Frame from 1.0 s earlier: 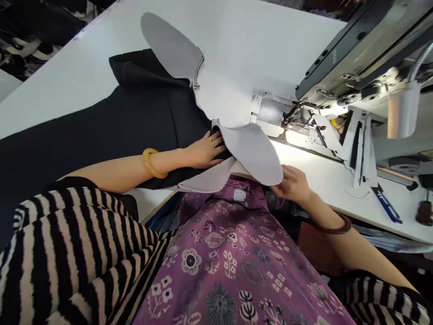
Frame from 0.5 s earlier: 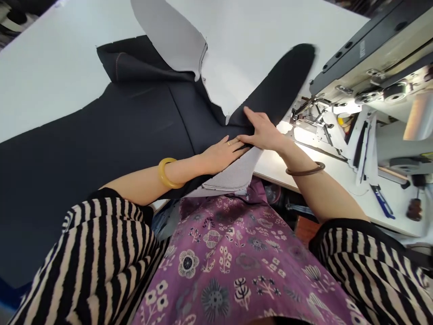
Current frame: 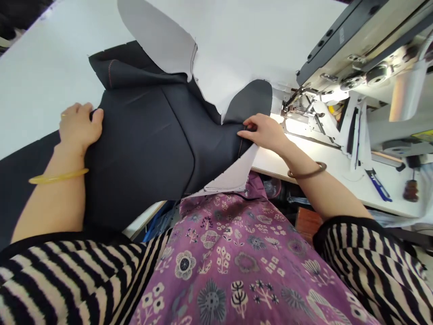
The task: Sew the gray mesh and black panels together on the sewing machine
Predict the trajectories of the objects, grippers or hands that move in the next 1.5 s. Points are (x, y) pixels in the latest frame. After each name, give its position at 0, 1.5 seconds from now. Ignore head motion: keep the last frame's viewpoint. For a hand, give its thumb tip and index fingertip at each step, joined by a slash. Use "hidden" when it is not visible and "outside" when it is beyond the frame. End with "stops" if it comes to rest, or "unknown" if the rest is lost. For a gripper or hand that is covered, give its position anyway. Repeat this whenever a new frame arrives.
large black sewn cover with gray flaps: (125, 153) outside
left hand: (100, 111)/(91, 107) outside
right hand: (239, 132)/(242, 128) (149, 253)/(150, 248)

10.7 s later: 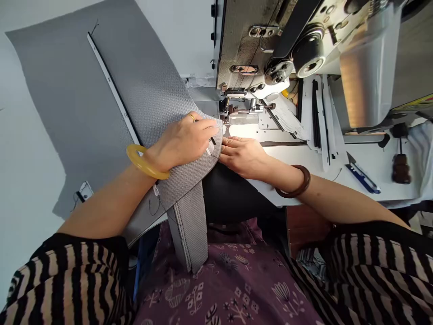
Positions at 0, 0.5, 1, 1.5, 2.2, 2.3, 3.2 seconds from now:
gray mesh panel with white strips: (118, 108) (120, 102) (120, 102) (121, 103) (126, 99) stops
black curved panel: (233, 197) (240, 194) (240, 192) (246, 194) (238, 192) stops
left hand: (205, 135)/(212, 139) (208, 130)/(214, 133) (208, 129)/(213, 132) (209, 128)/(216, 131) (207, 125)/(217, 125) (209, 124)/(218, 124) (207, 116)/(209, 113)
right hand: (220, 158)/(215, 159) (224, 153)/(211, 153) (223, 152)/(212, 152) (225, 149)/(216, 150) (221, 148)/(216, 151) unknown

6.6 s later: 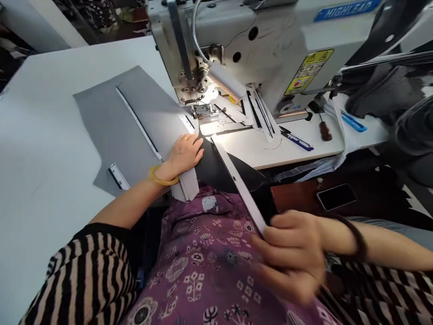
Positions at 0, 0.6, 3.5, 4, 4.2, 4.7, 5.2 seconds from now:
gray mesh panel with white strips: (141, 131) (137, 123) (146, 118) (144, 117) (144, 115) (138, 118) (137, 114)
black curved panel: (220, 167) (217, 172) (222, 180) (219, 177) (218, 177) (226, 174) (231, 169)
long white plastic strip: (238, 184) (228, 175) (208, 215) stops
left hand: (201, 148)/(201, 143) (206, 154)/(206, 152) (191, 130)/(197, 133) (189, 134)/(195, 128) (195, 134)/(197, 131) (193, 132)/(197, 135) (192, 125)/(195, 125)
right hand: (247, 269)/(238, 266) (211, 151)/(208, 150) (198, 146)/(195, 148) (204, 141)/(200, 145) (207, 140)/(203, 148) (211, 141)/(208, 148) (207, 133)/(206, 139)

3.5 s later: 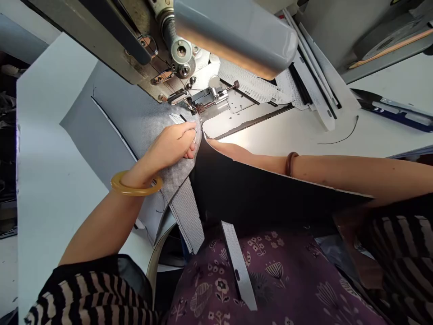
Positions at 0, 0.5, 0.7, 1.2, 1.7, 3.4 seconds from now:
gray mesh panel with white strips: (125, 144) (124, 141) (123, 140) (121, 142) (119, 134) (119, 133)
black curved panel: (247, 194) (243, 190) (241, 189) (251, 184) (257, 178) hidden
left hand: (191, 137)/(201, 136) (190, 143)/(198, 128) (197, 142)/(201, 134) (195, 138)/(201, 138) (191, 127)/(197, 124) (189, 150)/(190, 141)
right hand: (206, 158)/(203, 158) (212, 148)/(209, 152) (216, 146)/(214, 154) (222, 145)/(221, 151) (214, 134)/(215, 140) unknown

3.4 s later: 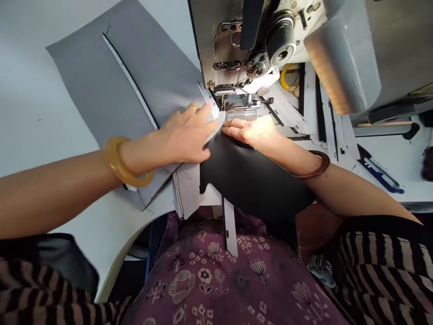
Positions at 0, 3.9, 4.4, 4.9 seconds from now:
black curved panel: hidden (222, 180) (218, 172) (213, 176)
left hand: (205, 142)/(206, 134) (198, 137)/(204, 137) (196, 125)/(202, 129) unknown

